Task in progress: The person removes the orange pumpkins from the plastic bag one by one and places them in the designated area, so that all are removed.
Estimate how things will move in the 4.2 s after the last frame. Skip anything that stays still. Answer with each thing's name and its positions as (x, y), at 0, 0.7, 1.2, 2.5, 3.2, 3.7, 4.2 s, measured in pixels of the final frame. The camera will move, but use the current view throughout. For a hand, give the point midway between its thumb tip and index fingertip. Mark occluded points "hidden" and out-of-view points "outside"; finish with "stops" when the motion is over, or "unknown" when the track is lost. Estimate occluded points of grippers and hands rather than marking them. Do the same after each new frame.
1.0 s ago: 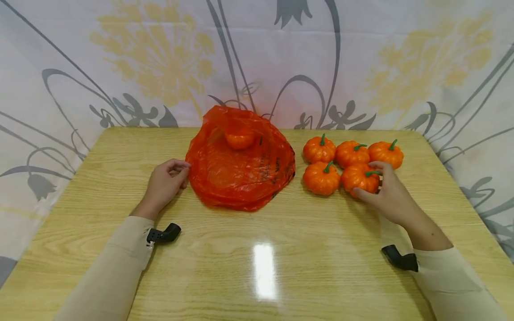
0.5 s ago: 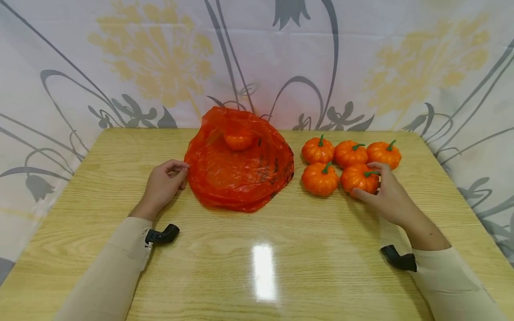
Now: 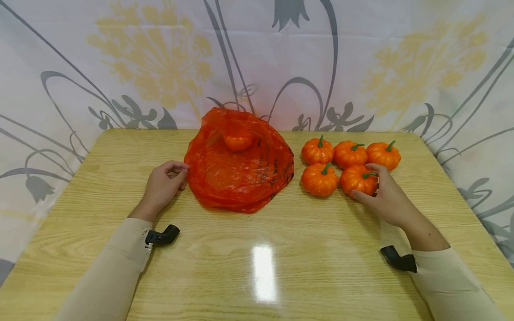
right hand: (359, 176) (358, 175) (346, 169) (229, 145) (236, 134) stops

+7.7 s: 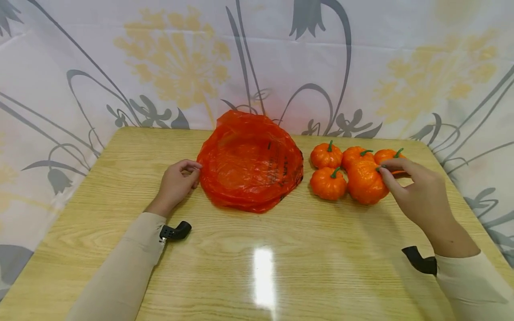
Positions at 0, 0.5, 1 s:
small orange pumpkin with green stem: (368, 182) (400, 180) (414, 185)
right hand: (381, 169) (414, 169) (428, 174)

